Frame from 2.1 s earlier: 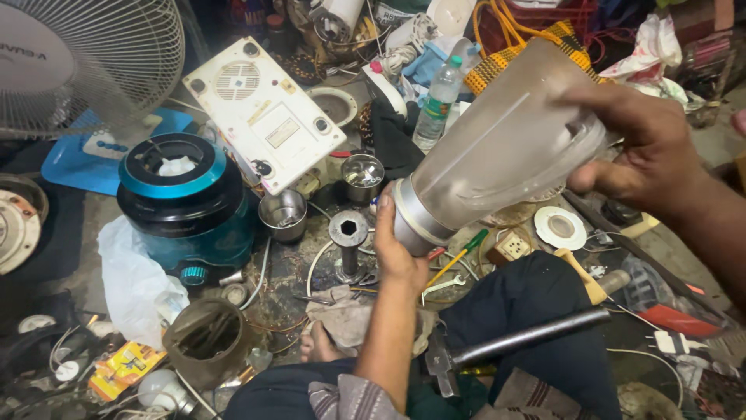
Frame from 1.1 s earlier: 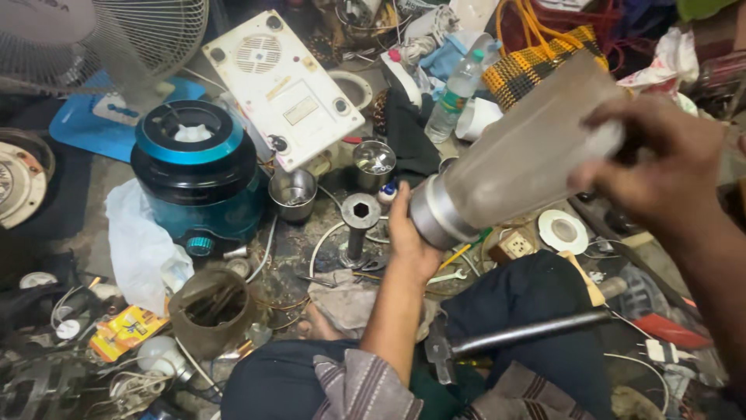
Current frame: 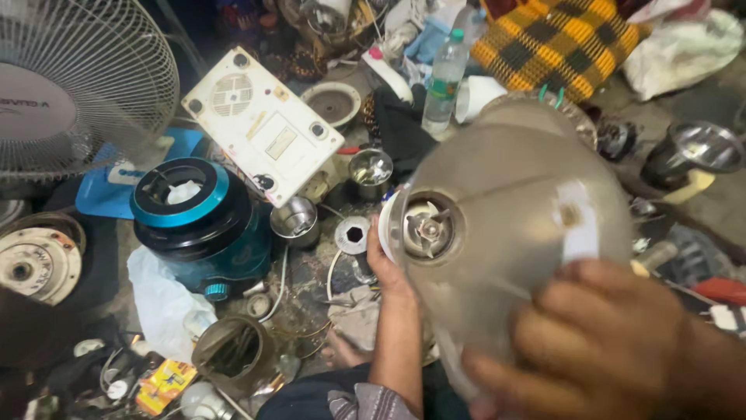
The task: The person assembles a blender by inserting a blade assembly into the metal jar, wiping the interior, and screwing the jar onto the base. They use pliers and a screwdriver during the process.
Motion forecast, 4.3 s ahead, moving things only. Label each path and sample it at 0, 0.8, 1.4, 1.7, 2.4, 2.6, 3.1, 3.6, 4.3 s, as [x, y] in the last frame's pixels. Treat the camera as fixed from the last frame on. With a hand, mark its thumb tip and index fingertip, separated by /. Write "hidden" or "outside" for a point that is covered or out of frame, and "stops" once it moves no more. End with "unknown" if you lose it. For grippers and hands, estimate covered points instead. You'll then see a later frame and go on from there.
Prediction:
translucent blender jar with silver base: [507, 233] [503, 235] [492, 255] [492, 253] [491, 245] [492, 241] [490, 237] [489, 234] [488, 229]
left hand: [368, 221]/[393, 200] [378, 218]/[410, 203] [369, 221]/[399, 204] [370, 221]/[397, 204] [369, 223]/[396, 205] [371, 222]/[396, 205] [370, 223]/[399, 206] [368, 221]/[397, 204] [366, 220]/[386, 204]
right hand: [494, 388]/[485, 348] [505, 376]/[484, 349] [503, 376]/[484, 371] [505, 378]/[485, 371] [507, 385]/[483, 365] [498, 380]/[480, 361] [501, 374]/[476, 348] [497, 365]/[474, 347] [496, 366]/[473, 348]

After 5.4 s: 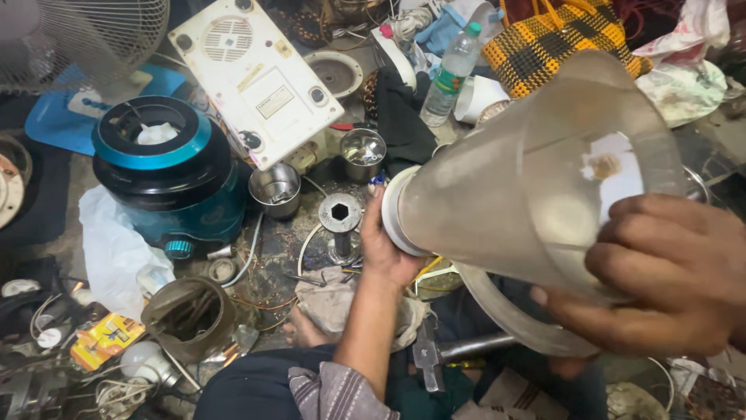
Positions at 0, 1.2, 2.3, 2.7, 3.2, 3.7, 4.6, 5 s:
translucent blender jar with silver base: [536, 192] [523, 226] [536, 283] [520, 318] [424, 265] [419, 274] [391, 247] [394, 244]
left hand: [375, 190]/[415, 179] [422, 212]/[448, 221] [527, 332]/[497, 246] [407, 293]/[424, 268] [323, 302]/[322, 278] [301, 292]/[298, 266] [372, 182]/[347, 190] [375, 176]/[345, 184]
right hand: [562, 362]/[536, 302] [575, 215]/[592, 186] [549, 181]/[543, 206] [504, 261]/[480, 272] [561, 242]/[511, 189] [515, 229]/[486, 179] [460, 205]/[443, 182] [463, 200]/[446, 181]

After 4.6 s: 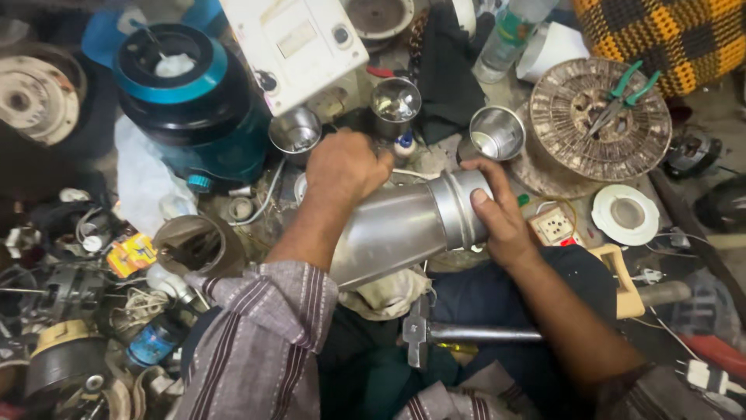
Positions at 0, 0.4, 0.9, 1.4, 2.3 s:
translucent blender jar with silver base: [396, 228] [400, 225] [394, 229] [401, 227] [418, 221]
left hand: [389, 156]/[364, 159] [394, 149]/[364, 152] [388, 156]/[360, 158] [392, 153]/[364, 156] [387, 118]/[361, 118]
right hand: [477, 198]/[468, 167] [481, 193]/[470, 167] [466, 229]/[466, 167] [479, 207]/[470, 172] [551, 183]/[520, 147]

